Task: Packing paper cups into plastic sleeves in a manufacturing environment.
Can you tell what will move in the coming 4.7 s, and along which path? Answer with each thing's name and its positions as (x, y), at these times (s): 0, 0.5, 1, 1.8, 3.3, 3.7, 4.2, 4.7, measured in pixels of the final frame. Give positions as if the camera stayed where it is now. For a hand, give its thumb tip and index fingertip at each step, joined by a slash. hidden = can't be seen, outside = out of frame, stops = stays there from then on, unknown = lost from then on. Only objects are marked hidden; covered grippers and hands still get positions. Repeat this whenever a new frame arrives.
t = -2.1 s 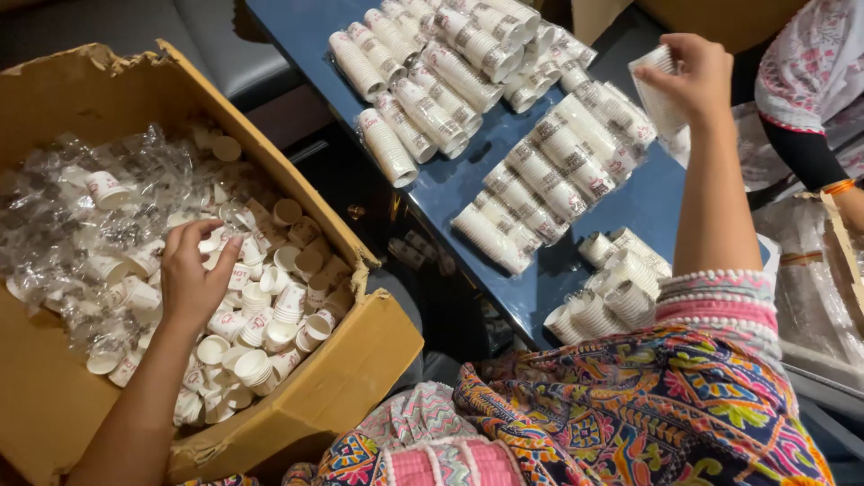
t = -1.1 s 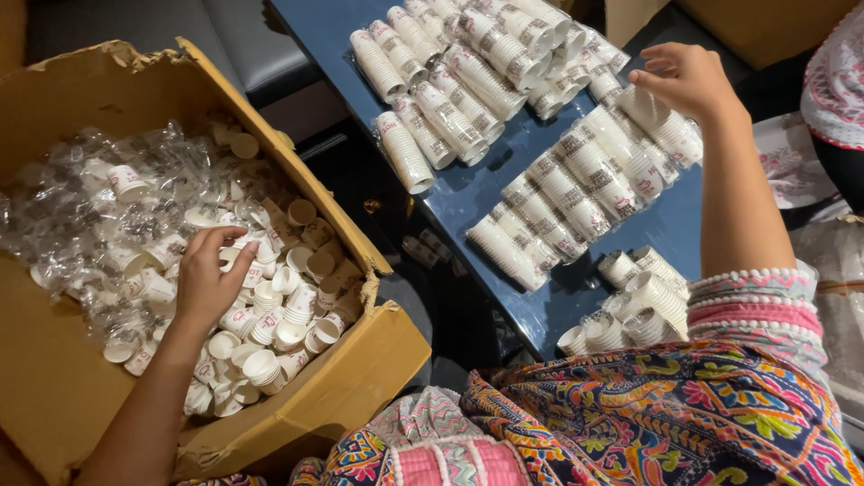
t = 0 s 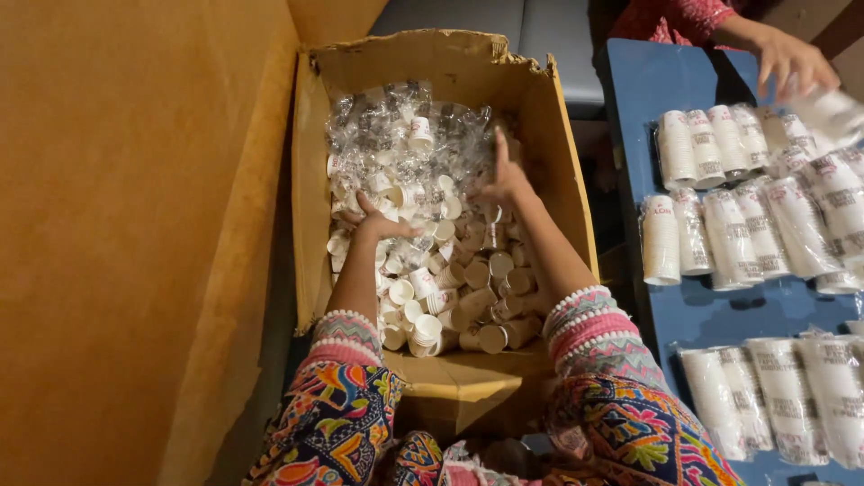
bunch of crumpled clear plastic sleeves: (405, 151) (410, 144) (412, 162) (400, 163) (431, 182) stops
left hand: (415, 227)/(352, 192) (404, 170)/(375, 126) (357, 155)/(357, 141) (384, 241)/(383, 206) (430, 298)/(433, 284) (422, 306)/(465, 263) (474, 282)/(466, 245) (464, 261)/(445, 225)
right hand: (473, 184)/(506, 130) (478, 157)/(470, 151) (484, 249)/(480, 251) (462, 226)/(474, 215) (505, 268)/(500, 255) (539, 227)/(533, 218) (484, 274)/(477, 263) (490, 228)/(497, 230)

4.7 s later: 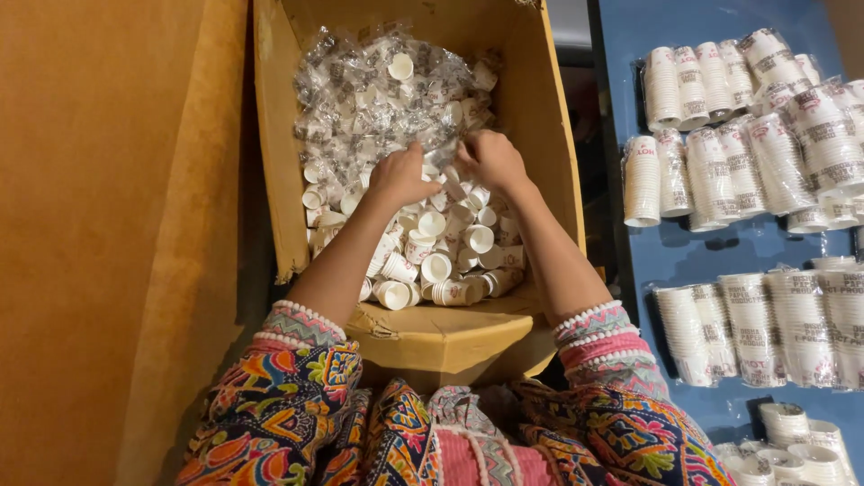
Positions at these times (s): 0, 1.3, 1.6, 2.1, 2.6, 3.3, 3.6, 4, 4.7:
stack of nested white paper cups: hidden hidden (429, 150) (408, 129) (419, 130) (436, 133) (431, 121) (427, 131) (420, 131)
white paper cup with red print: hidden hidden hidden hidden (473, 127) (474, 120) (459, 112) hidden hidden
left hand: (434, 190)/(414, 152) (408, 176)/(393, 132) (424, 146)/(411, 159) (393, 123)/(391, 118) (404, 122)/(403, 122) (424, 128)/(422, 132) (418, 121)/(415, 125) (411, 115)/(421, 129) (416, 123)/(408, 124)
right hand: (460, 152)/(468, 154) (442, 250)/(422, 226) (456, 186)/(454, 184) (435, 218)/(429, 200) (477, 122)/(478, 115) (472, 130)/(489, 124) (453, 123)/(473, 127) (434, 145)/(448, 125) (465, 151)/(466, 139)

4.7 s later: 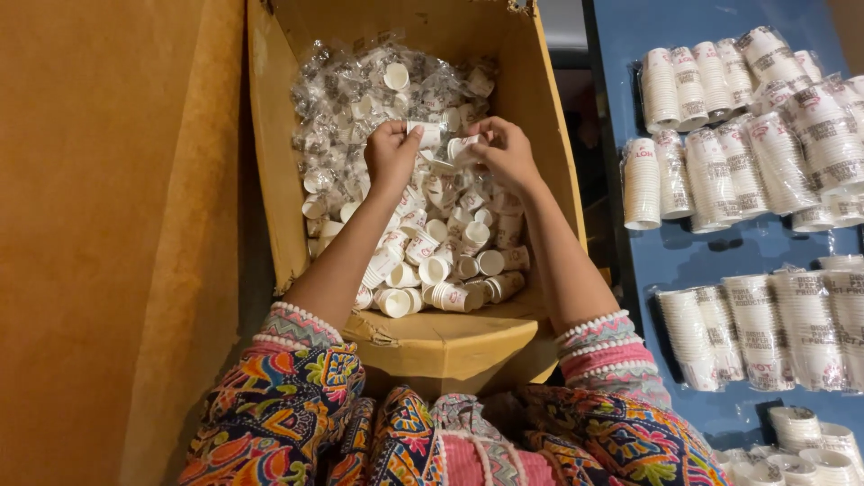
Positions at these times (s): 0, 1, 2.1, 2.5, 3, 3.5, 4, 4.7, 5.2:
stack of nested white paper cups: (423, 135) (435, 146) (416, 139) (411, 131) (409, 133) (415, 140) (429, 153) stops
white paper cup with red print: (464, 150) (465, 129) (466, 113) hidden hidden hidden hidden hidden hidden
left hand: (418, 127)/(410, 128) (450, 155)/(433, 131) (428, 134)/(419, 127) (416, 118)/(407, 121) (424, 126)/(416, 128) (431, 133)/(420, 133) (427, 140)/(431, 135) (439, 160)/(424, 139) (441, 164)/(428, 143)
right hand: (468, 154)/(468, 142) (474, 121)/(472, 101) (465, 118)/(481, 110) (441, 131)/(430, 123) (442, 189)/(434, 171) (449, 156)/(462, 147) (446, 131)/(457, 124) (460, 187)/(464, 176) (474, 178)/(476, 175)

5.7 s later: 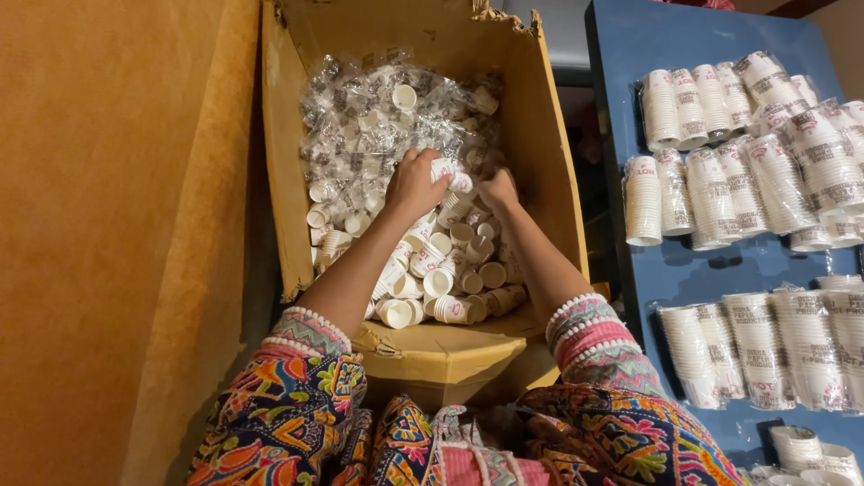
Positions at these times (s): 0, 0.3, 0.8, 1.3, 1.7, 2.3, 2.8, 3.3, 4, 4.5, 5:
stack of nested white paper cups: (441, 170) (439, 170) (437, 169) (438, 161) (443, 163) (436, 171) (432, 164) (440, 170) (420, 153) (431, 162) (429, 163)
left hand: (449, 178)/(437, 156) (449, 179)/(438, 158) (446, 178)/(436, 156) (447, 167)/(446, 152) (447, 153)/(447, 147) (437, 168)/(433, 157) (432, 161)/(426, 150) (448, 149)/(439, 148) (429, 143)/(417, 141) (442, 153)/(430, 151) (442, 153)/(429, 151)
right hand: (474, 186)/(487, 181) (464, 173)/(482, 166) (462, 177)/(475, 157) (455, 159)/(469, 129) (478, 127)/(458, 117) (454, 190)/(454, 185) (457, 188)/(468, 175) (450, 157)/(458, 134) (445, 168)/(452, 175) (453, 207)/(447, 207) (454, 199)/(457, 184)

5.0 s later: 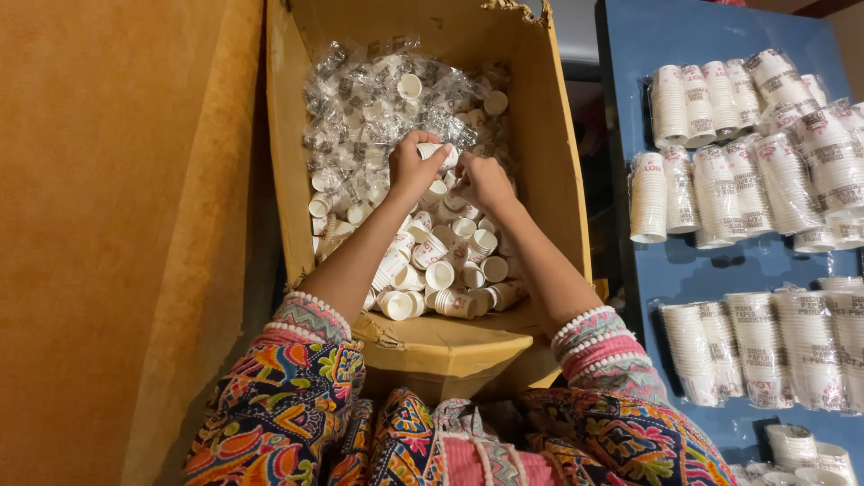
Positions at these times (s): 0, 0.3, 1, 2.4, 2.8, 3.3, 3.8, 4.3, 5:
stack of nested white paper cups: (436, 155) (440, 161) (457, 175) (445, 162) (440, 155) (441, 158) (439, 149) (436, 148) (440, 154)
left hand: (449, 146)/(437, 144) (447, 150)/(442, 149) (460, 159)/(459, 159) (463, 169)/(445, 152) (457, 160)/(440, 145) (463, 148)/(449, 141) (453, 146)/(437, 135) (451, 146)/(435, 136) (455, 147)/(445, 139)
right hand: (460, 192)/(464, 177) (466, 158)/(473, 141) (482, 126)/(461, 122) (459, 199)/(471, 197) (457, 188)/(467, 176) (459, 145)/(450, 138) (446, 202)/(452, 201) (469, 197)/(467, 191) (468, 144)/(467, 129)

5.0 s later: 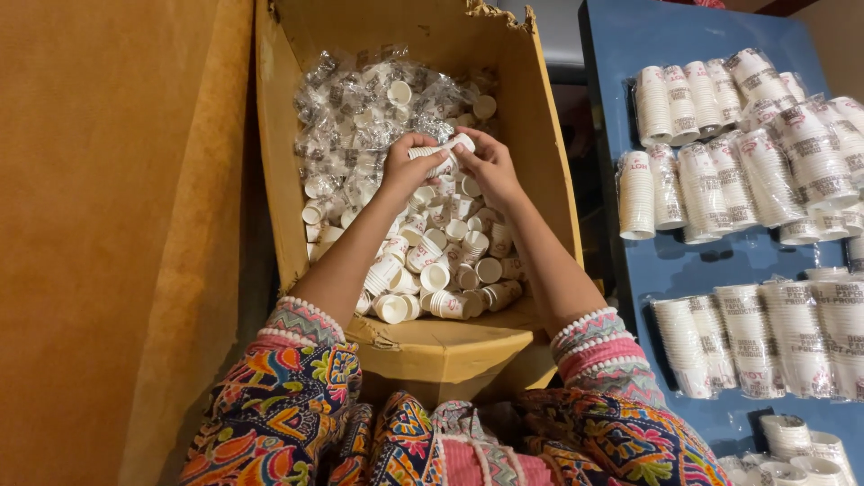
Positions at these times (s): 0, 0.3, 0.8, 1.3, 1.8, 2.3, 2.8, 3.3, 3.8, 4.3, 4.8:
right hand: (457, 149)/(456, 133) (453, 149)/(455, 136) (448, 213)/(455, 208) (456, 211)/(458, 206) (452, 166)/(462, 156) (469, 137)/(469, 123) (472, 143)/(458, 139) (452, 202)/(462, 183) (454, 193)/(463, 144) (469, 160)/(476, 133) (469, 193)/(474, 178)

